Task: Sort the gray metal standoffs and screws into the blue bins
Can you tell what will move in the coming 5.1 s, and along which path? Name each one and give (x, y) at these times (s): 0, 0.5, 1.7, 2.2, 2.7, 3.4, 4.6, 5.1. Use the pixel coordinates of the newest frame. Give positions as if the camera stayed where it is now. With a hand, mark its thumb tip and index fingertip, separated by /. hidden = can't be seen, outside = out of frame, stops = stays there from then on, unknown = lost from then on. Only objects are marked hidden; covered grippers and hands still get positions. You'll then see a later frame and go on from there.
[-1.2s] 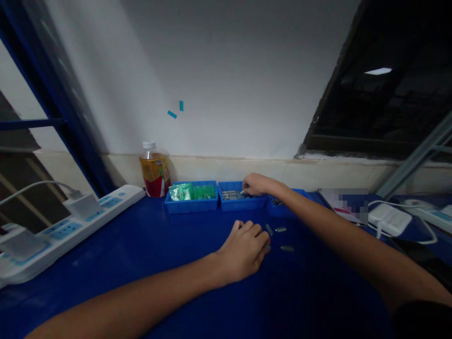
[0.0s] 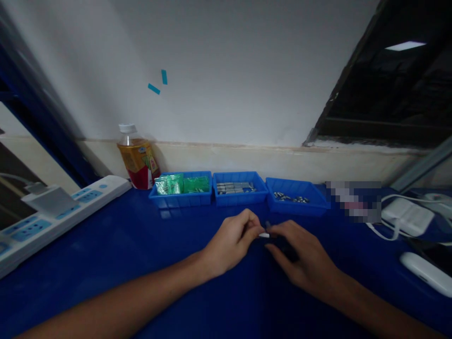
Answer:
gray metal standoff: (263, 235) (266, 231) (266, 231) (262, 189) (237, 185) hidden hidden hidden
gray metal standoff: (290, 251) (290, 251) (290, 251) (290, 251) (290, 251) (290, 251) (282, 251) (278, 239)
left hand: (261, 226)/(260, 232) (269, 235)/(268, 234) (267, 237)/(266, 232) (266, 234)/(265, 212) (265, 247)/(267, 233) (266, 231)/(264, 227) (281, 256)/(280, 252) (278, 243)/(276, 240)
right hand: (270, 245)/(266, 237) (273, 240)/(269, 235) (273, 236)/(268, 236) (266, 192)/(265, 191) (241, 187)/(239, 186) (275, 225)/(269, 222) (250, 180)/(246, 178) (246, 178)/(239, 178)

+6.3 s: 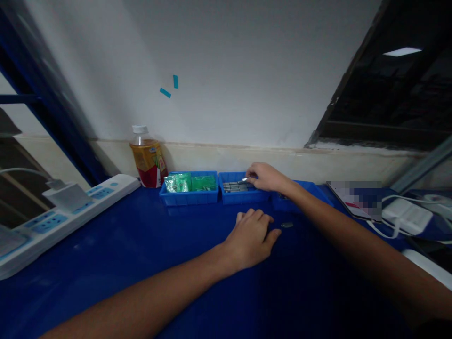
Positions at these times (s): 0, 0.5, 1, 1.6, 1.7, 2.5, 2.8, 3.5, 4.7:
gray metal standoff: (287, 225) (287, 225) (283, 225) (277, 225) (278, 224) (252, 181) hidden hidden hidden
blue plastic bin: (301, 195) (301, 195) (301, 195) (301, 195) (301, 195) (301, 195) (301, 195) (300, 196) (312, 211)
bunch of small green plastic bags: (189, 183) (189, 183) (189, 183) (189, 183) (189, 183) (189, 183) (189, 183) (189, 183) (204, 183)
pile of small metal screws: (294, 198) (294, 198) (294, 198) (294, 198) (294, 198) (294, 198) (294, 198) (294, 198) (308, 217)
left hand: (279, 231)/(274, 226) (281, 238)/(275, 230) (286, 249)/(287, 235) (279, 234)/(280, 225) (280, 231)/(279, 228) (278, 229)/(269, 228) (279, 233)/(271, 231) (277, 235)/(273, 230) (208, 180)/(200, 178)
right hand: (248, 180)/(247, 180) (249, 184)/(243, 181) (270, 199)/(265, 202) (281, 228)/(284, 225) (283, 226)/(285, 224) (256, 182)/(256, 180) (251, 188)/(252, 185) (285, 196)/(281, 193) (305, 209)/(306, 220)

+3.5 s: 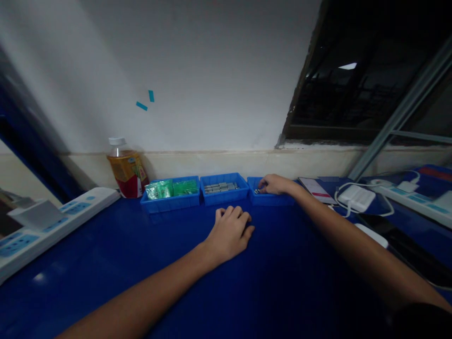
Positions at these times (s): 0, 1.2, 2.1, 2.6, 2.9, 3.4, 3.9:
blue plastic bin: (172, 197) (177, 198) (176, 203) (176, 206) (174, 210) (170, 218) (163, 220)
blue plastic bin: (272, 191) (279, 202) stops
bunch of small green plastic bags: (172, 189) (185, 188) (184, 187) (184, 189) (183, 190) (181, 190) (175, 180)
pile of small metal screws: (261, 191) (275, 207) stops
left hand: (252, 226)/(250, 223) (188, 184)/(182, 184) (193, 191)/(177, 193) (192, 196)/(182, 194) (191, 198)/(179, 200) (190, 201)/(183, 197) (183, 183)/(173, 185)
right hand: (261, 193)/(258, 191) (275, 201)/(278, 211) stops

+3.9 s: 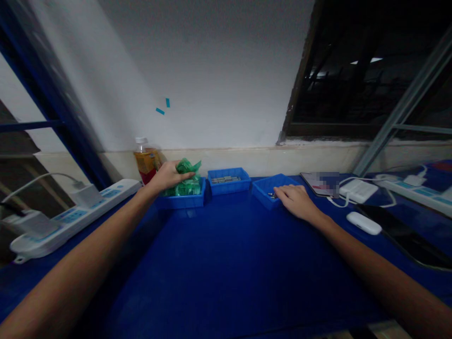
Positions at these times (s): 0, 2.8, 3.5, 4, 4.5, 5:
blue plastic bin: (182, 196) (182, 196) (182, 196) (168, 184) (173, 189) (156, 193)
blue plastic bin: (275, 190) (277, 191) (277, 189) (275, 186) (277, 185) (277, 180)
bunch of small green plastic bags: (186, 171) (175, 242) stops
pile of small metal screws: (272, 194) (273, 195) hidden hidden (275, 186) (269, 184)
left hand: (193, 174)/(185, 176) (171, 167)/(170, 161) (188, 214)/(186, 190) (175, 200)/(181, 196) (183, 197)/(192, 183) (238, 202)/(231, 191)
right hand: (274, 190)/(276, 200) (275, 191)/(275, 200) (277, 188)/(279, 195) (274, 184)/(275, 192) (292, 183)/(296, 185) (297, 182)/(302, 179)

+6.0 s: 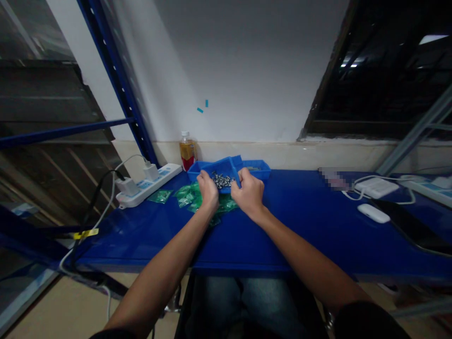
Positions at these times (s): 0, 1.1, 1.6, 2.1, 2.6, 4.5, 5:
blue plastic bin: (197, 170) (197, 170) (211, 173) (212, 166) stops
blue plastic bin: (222, 174) (282, 155) (298, 176) (291, 169) stops
pile of small metal screws: (222, 181) (221, 193) stops
left hand: (201, 171)/(208, 171) (226, 182)/(226, 183) (218, 179)/(215, 175) (226, 168)/(223, 167) (250, 169)/(250, 168) (240, 170)/(240, 160) (240, 171)/(240, 161)
right hand: (238, 182)/(237, 184) (298, 163)/(300, 163) (308, 172)/(314, 175) (305, 163)/(310, 166) (258, 177)/(258, 175) (251, 182)/(253, 178) (245, 185)/(241, 179)

